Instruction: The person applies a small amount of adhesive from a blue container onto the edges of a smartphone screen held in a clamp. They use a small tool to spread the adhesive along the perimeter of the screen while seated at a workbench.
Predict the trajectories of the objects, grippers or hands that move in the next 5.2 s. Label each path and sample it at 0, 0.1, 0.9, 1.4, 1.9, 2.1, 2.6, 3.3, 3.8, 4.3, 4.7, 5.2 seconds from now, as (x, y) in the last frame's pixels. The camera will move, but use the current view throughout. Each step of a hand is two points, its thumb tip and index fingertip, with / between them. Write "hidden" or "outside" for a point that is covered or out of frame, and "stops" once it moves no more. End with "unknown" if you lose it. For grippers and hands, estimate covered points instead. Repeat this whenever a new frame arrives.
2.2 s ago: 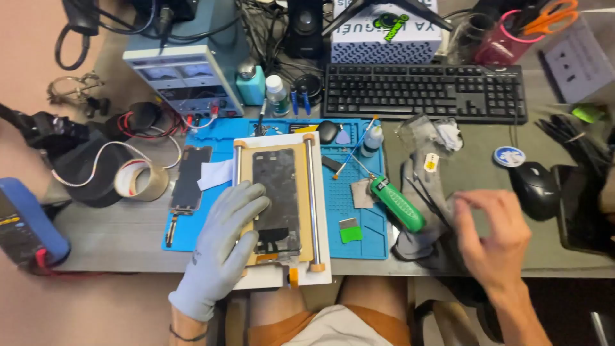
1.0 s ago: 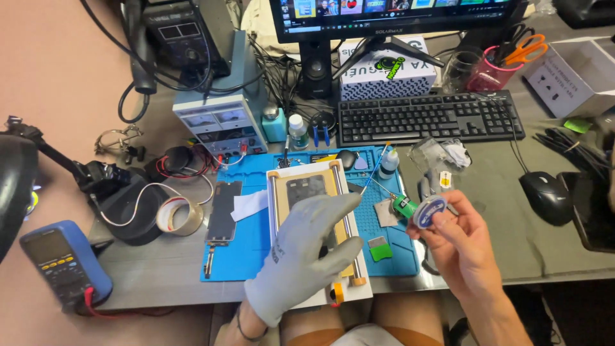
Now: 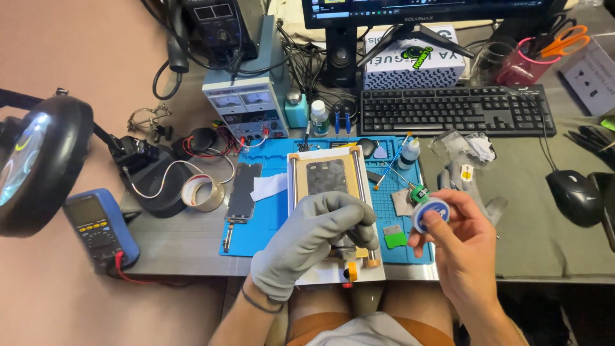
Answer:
small round blue and white wire spool: (430, 215) (427, 220) (405, 271) (413, 278) (451, 269) (463, 262) (510, 245) (513, 242) (454, 245) (455, 240) (455, 236) (455, 231)
left hand: (362, 209)/(369, 221) (348, 205)/(358, 215) (270, 204)/(285, 209) (247, 211)/(253, 218) (203, 226)/(209, 227) (193, 226)/(196, 230) (173, 219)/(176, 219) (212, 225)/(199, 214) (366, 223)/(381, 197) (374, 228)/(385, 234) (308, 182)/(318, 194) (239, 162)/(247, 160)
right hand: (428, 214)/(430, 201) (422, 220)/(427, 200) (384, 263)/(370, 259) (385, 285)/(383, 291) (419, 273)/(417, 276) (430, 261)/(427, 266) (472, 233)/(470, 234) (475, 229)/(473, 227) (414, 239)/(414, 240) (433, 226)/(434, 224) (442, 238)/(422, 226) (433, 238)/(439, 222)

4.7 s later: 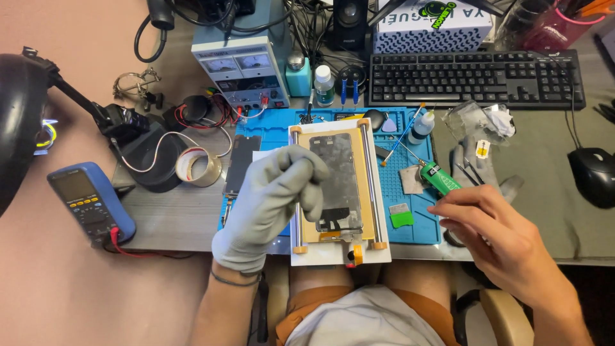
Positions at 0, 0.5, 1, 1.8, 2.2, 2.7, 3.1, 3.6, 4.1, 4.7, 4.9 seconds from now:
small round blue and white wire spool: (472, 223) (472, 217) (447, 235) (429, 205) (438, 201) (439, 197) (430, 206) (451, 212) (443, 200) (434, 189) (424, 183)
left hand: (310, 161)/(322, 174) (232, 138)/(241, 136) (409, 216)/(431, 204) (394, 194)/(408, 196) (439, 256)/(429, 259) (416, 267)/(428, 266) (408, 248)/(411, 254) (369, 214)/(374, 213) (376, 214)/(384, 213) (379, 202)/(390, 207) (383, 195)/(393, 205)
right hand: (455, 223)/(435, 211) (445, 222)/(453, 207) (418, 244)/(434, 219) (428, 208)/(438, 201) (437, 203)/(432, 194) (419, 209)/(439, 192) (412, 216)/(430, 203) (460, 209)/(459, 217) (446, 197)/(451, 183) (427, 179)/(432, 169) (424, 172)/(452, 180)

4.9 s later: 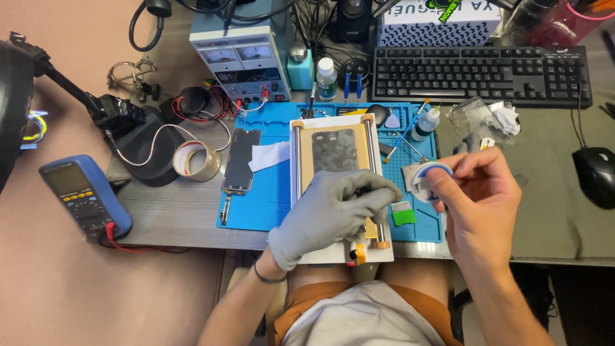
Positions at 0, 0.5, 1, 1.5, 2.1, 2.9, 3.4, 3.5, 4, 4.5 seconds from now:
small round blue and white wire spool: (432, 182) (430, 174) (438, 168) (457, 162) (447, 160) (440, 158) (454, 154) (452, 153) (448, 159) (444, 158)
left hand: (391, 194)/(400, 205) (395, 184)/(402, 196) (392, 177)/(401, 190) (389, 182)/(399, 194) (390, 181)/(401, 195) (391, 181)/(402, 196) (389, 184)/(400, 198) (389, 185)/(400, 198) (388, 189)/(400, 202) (384, 196)/(394, 215)
right hand: (433, 171)/(461, 179) (432, 165)/(444, 166) (436, 162)/(448, 161) (457, 156)/(462, 157) (452, 154)/(468, 148) (446, 159)/(467, 151) (456, 158)/(483, 148) (452, 156)/(481, 137) (459, 153)/(475, 151) (447, 158)/(457, 141)

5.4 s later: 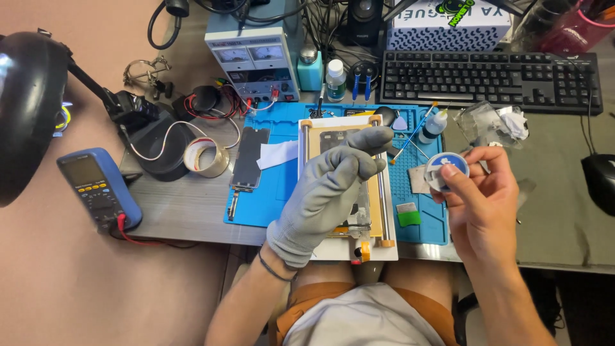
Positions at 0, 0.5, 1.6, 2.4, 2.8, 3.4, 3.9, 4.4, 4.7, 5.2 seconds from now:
small round blue and white wire spool: (447, 172) (405, 199) hidden hidden (474, 314) (483, 193) (473, 108) (448, 108) (425, 136) (415, 182)
left hand: (355, 162)/(371, 172) (345, 150)/(365, 153) (356, 145)/(367, 145) (368, 160)/(382, 160) (399, 203)/(404, 204) (413, 223)/(414, 225) (395, 221)/(403, 226) (378, 210)/(395, 213) (360, 201)/(384, 200) (342, 154)/(366, 150)
right hand: (447, 169)/(468, 164) (401, 198)/(387, 186) (381, 245)/(373, 238) (396, 289)/(382, 282) (489, 328)/(477, 333) (479, 188)/(481, 183) (450, 95)/(457, 103) (430, 97)/(436, 102) (415, 134)/(409, 137) (421, 207)/(388, 208)

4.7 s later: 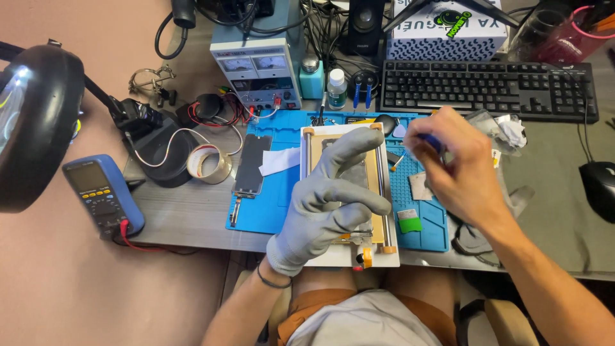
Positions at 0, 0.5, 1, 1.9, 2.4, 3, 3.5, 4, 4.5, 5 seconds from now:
small round blue and white wire spool: (425, 144) (415, 188) (405, 238) hidden hidden hidden hidden hidden hidden (447, 259)
left hand: (362, 207)/(385, 206) (344, 162)/(368, 158) (336, 146)/(356, 142) (374, 175)/(389, 178) (398, 217)/(408, 228) (415, 237)/(413, 238) (421, 237)/(398, 242) (408, 244)/(415, 233) (398, 222)/(414, 208) (390, 193)/(408, 187)
right hand: (415, 142)/(409, 145) (422, 213)/(389, 214) (411, 227)/(390, 242) (448, 194)/(434, 201) (441, 124)/(436, 138) (420, 127)/(413, 133) (422, 124)/(416, 133) (427, 138)/(415, 142) (402, 203)/(403, 207) (436, 252)/(413, 254)

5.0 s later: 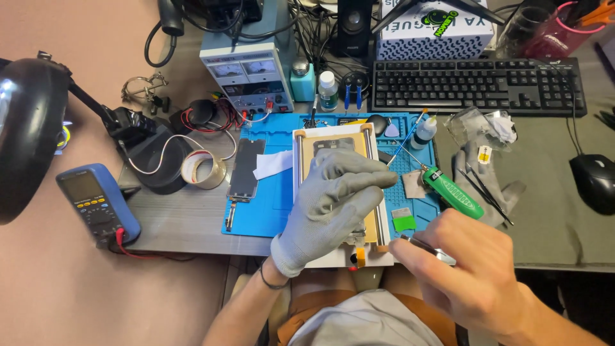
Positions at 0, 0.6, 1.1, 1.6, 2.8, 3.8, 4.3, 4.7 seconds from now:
small round blue and white wire spool: (431, 251) (458, 223) (447, 181) (422, 179) hidden hidden (394, 195) (384, 210)
left hand: (375, 188)/(392, 181) (381, 223)/(403, 194) (394, 215)/(402, 220) (393, 224)/(398, 208) (382, 211)/(407, 188) (372, 211)/(393, 214) (349, 182)/(373, 162) (327, 178)/(347, 180)
right hand: (420, 244)/(399, 248) (452, 211)/(426, 229) (435, 170)/(413, 182) (424, 195)/(409, 203) (394, 215)/(387, 215) (410, 180)/(393, 183) (388, 201)/(402, 202) (381, 211)/(378, 223)

